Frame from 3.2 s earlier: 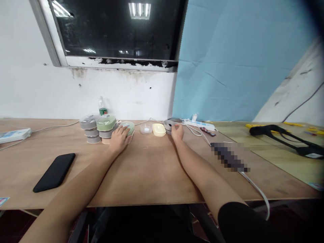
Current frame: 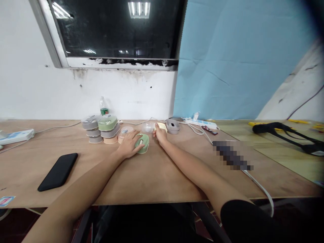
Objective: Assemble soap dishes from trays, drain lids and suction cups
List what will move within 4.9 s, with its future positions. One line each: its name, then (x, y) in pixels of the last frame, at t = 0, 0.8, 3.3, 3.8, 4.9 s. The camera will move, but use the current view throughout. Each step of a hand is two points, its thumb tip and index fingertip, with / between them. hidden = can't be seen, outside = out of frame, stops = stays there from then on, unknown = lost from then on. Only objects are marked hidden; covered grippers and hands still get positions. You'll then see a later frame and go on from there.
green soap tray: (142, 143) (142, 140) (135, 129) (141, 134) hidden
cream drain insert: hidden hidden (163, 118) (160, 126) (160, 126)
left hand: (143, 146)/(143, 136) (145, 150)/(145, 143) (133, 136)/(136, 131) (142, 146)/(143, 136) (137, 140)/(135, 134)
right hand: (156, 124)/(153, 133) (150, 132)/(150, 125) (164, 127)/(166, 121) (166, 128)/(169, 124) unknown

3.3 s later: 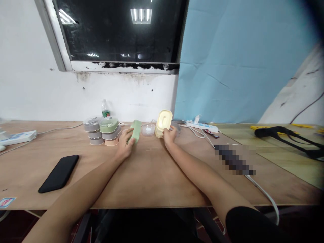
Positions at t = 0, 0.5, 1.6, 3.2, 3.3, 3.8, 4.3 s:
green soap tray: (136, 132) (142, 136) hidden hidden (174, 124) stops
cream drain insert: (164, 121) (160, 128) stops
left hand: (134, 138)/(137, 133) (143, 148)/(143, 138) (138, 143)/(136, 136) (138, 147)/(135, 137) stops

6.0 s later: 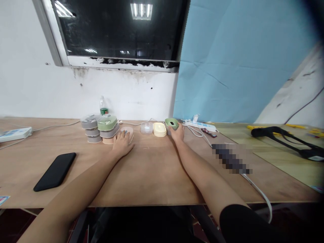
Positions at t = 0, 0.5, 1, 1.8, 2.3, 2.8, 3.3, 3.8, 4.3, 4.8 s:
peach soap tray: (127, 135) (127, 135) (129, 137) (126, 139) (130, 138) (130, 139) (134, 131) (123, 126) (137, 132) (137, 132)
clear suction cup lid: (127, 131) (127, 131) (130, 133) (139, 128) (148, 125) stops
cream drain insert: hidden hidden hidden hidden hidden hidden hidden (147, 119) (159, 125) (159, 125)
left hand: (133, 143)/(129, 133) (132, 143)/(128, 132) (135, 142)/(131, 134) (139, 142)/(135, 127) (136, 143)/(131, 134) (135, 146)/(130, 137) (135, 136)/(132, 126) (129, 133)/(123, 122) (140, 142)/(134, 125) (140, 142)/(134, 126)
right hand: (170, 126)/(177, 123) (170, 126)/(180, 121) (160, 127)/(164, 119) (136, 142)/(134, 134) (150, 129)/(146, 123) (148, 132)/(145, 128) (135, 145)/(135, 138) (150, 131)/(149, 131) (162, 129)/(159, 129) (157, 131)/(158, 130)

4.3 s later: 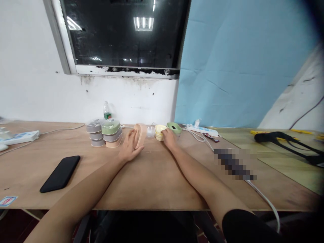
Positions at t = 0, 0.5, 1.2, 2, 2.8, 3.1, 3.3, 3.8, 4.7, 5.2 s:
peach soap tray: (140, 136) (140, 136) (144, 126) (172, 126) (174, 125) (173, 125) (174, 126) (176, 123) (176, 127) (176, 127)
green soap tray: (110, 128) (110, 128) (110, 128) (112, 128) (138, 141) stops
clear suction cup lid: (110, 124) (110, 124) (110, 124) (112, 123) (138, 137) (138, 138) stops
left hand: (142, 146)/(137, 130) (142, 146)/(137, 130) (140, 143)/(136, 129) (119, 132)/(113, 125) (141, 149)/(140, 140) stops
right hand: (164, 134)/(161, 133) (159, 135)/(160, 134) (144, 140)/(143, 139) (176, 131)/(173, 124) (175, 130)/(174, 129) (173, 132)/(175, 128) (172, 134)/(176, 131) (174, 131)/(180, 130) (175, 130)/(181, 128) (175, 129)/(182, 126)

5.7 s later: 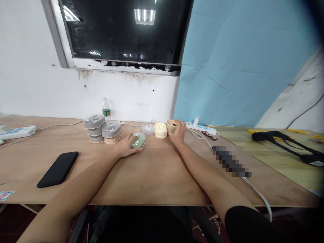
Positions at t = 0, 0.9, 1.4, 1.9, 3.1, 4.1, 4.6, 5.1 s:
green soap tray: (138, 141) (137, 141) (135, 146) (137, 145) (137, 144) (131, 130) (134, 133) (136, 135)
clear suction cup lid: (138, 138) (137, 138) (143, 132) (150, 127) (148, 127) stops
cream drain insert: hidden hidden hidden hidden hidden (146, 128) (160, 127) (160, 126)
left hand: (140, 150)/(138, 137) (138, 145)/(136, 132) (133, 136)/(126, 124) (139, 144)/(138, 136) (140, 152)/(138, 140) (132, 136)/(129, 126) (136, 142)/(134, 129) (137, 143)/(137, 131)
right hand: (167, 128)/(174, 121) (142, 144)/(142, 134) (150, 131)/(147, 134) (158, 121)/(158, 121) (152, 129)/(151, 125) (153, 130)/(152, 131) (162, 131)/(160, 131) (162, 128)/(160, 129)

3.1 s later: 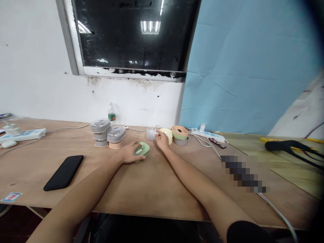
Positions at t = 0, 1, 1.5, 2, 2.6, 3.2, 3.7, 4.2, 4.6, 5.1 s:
green soap tray: (142, 150) (136, 135) (139, 139) (141, 141) (138, 131) (182, 124) (178, 127) stops
gray soap tray: (116, 136) (116, 136) (116, 136) (116, 136) (116, 136) (117, 134) (121, 134) (145, 151) (141, 153) (143, 150)
clear suction cup lid: (116, 132) (116, 132) (116, 132) (116, 132) (116, 132) (117, 130) (121, 131) (145, 147) (139, 141) (155, 127)
cream drain insert: hidden (150, 134) (165, 133) stops
left hand: (144, 158)/(142, 146) (137, 141)/(134, 131) (141, 147)/(139, 134) (142, 149)/(142, 136) (140, 145)/(134, 130) (125, 137)/(121, 130) (128, 138)/(129, 131) (147, 158)/(146, 143) (140, 143)/(133, 132) (145, 153)/(143, 139)
right hand: (156, 135)/(155, 130) (158, 136)/(157, 137) (167, 137)/(165, 137) (167, 134)/(164, 135) (142, 146)/(142, 146) (184, 128)/(182, 125) (180, 130)/(178, 128) (148, 141)/(147, 141) (147, 145)/(146, 137) (155, 130)/(155, 131)

